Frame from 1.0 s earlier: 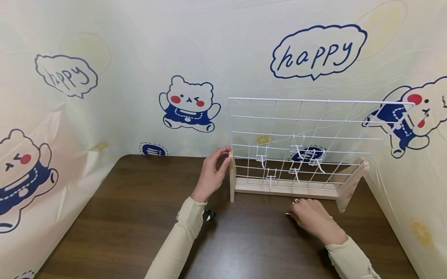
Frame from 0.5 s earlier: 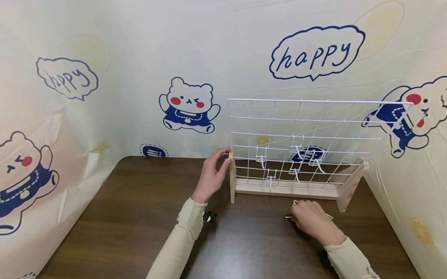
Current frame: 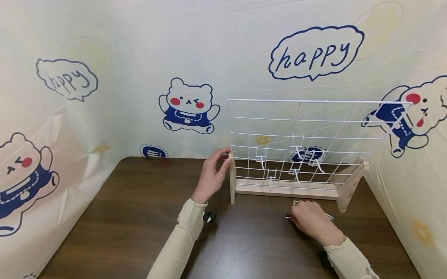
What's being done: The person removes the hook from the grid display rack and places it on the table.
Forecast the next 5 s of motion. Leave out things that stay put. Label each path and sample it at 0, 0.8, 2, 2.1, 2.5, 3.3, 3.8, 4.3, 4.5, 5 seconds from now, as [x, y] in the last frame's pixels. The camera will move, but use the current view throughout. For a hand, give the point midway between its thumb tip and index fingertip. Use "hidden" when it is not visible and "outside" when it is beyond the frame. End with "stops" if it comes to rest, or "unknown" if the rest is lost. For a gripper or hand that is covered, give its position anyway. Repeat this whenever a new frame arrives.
right hand: [287, 219] [282, 220] [277, 201] [278, 199] [282, 195] [291, 181] [295, 174] [298, 161] [295, 158] [292, 153]

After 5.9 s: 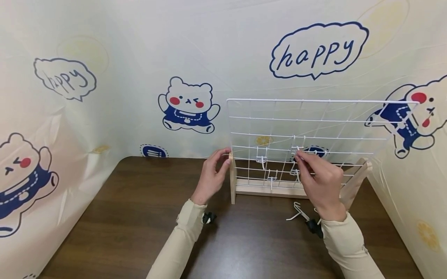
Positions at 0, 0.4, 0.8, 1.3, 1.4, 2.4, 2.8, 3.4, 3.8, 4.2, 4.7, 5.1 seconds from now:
white wire hook: [298, 147] [301, 142] [303, 143] [299, 148] [298, 149] [292, 162] [291, 169] [289, 178] [289, 182] [289, 186] [289, 190] [287, 193]
right hand: [291, 155] [294, 151] [294, 152] [293, 158] [291, 160] [286, 173] [284, 179] [283, 187] [283, 191] [283, 194] [282, 198] [279, 200]

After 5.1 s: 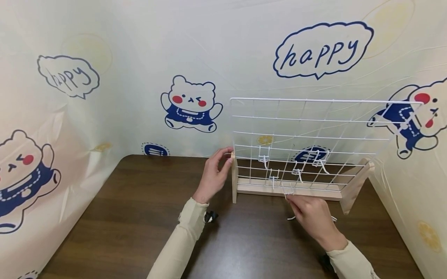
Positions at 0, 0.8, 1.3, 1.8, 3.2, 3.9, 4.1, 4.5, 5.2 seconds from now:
white wire hook: [289, 192] [288, 195] [287, 197] [282, 201] [281, 203] [281, 204] [281, 204] [281, 205] [283, 207]
right hand: [281, 200] [281, 204] [281, 206] [280, 209] [273, 217] [277, 219] [277, 219] [275, 221] [275, 214]

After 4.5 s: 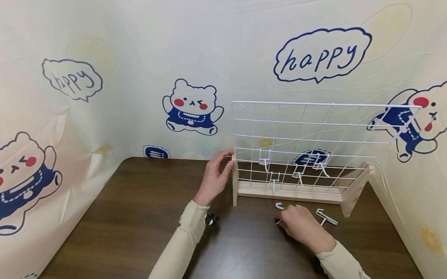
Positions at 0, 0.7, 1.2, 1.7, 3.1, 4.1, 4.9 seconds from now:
right hand: [275, 224] [276, 217] [286, 210] [296, 199] [316, 183] [321, 175] [318, 174]

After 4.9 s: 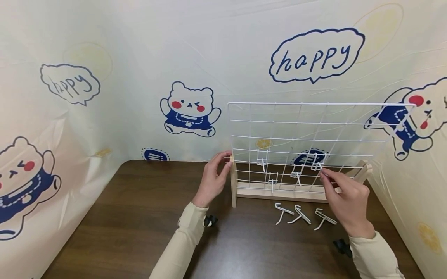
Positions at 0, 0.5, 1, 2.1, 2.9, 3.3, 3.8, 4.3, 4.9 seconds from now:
white wire hook: [318, 165] [319, 162] [321, 161] [319, 174] [313, 186] [305, 192] [293, 199] [281, 203] [273, 206]
right hand: [315, 173] [317, 169] [320, 169] [318, 184] [311, 195] [303, 198] [290, 205] [278, 208] [268, 212]

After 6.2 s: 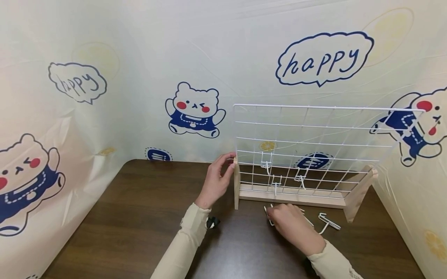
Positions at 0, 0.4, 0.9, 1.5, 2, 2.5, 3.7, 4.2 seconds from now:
white wire hook: [269, 212] [267, 209] [265, 209] [264, 210] [265, 210] [264, 211] hidden [265, 221]
right hand: [265, 216] [263, 217] [256, 223] [257, 225] [258, 225] [260, 225] [244, 214] [251, 202]

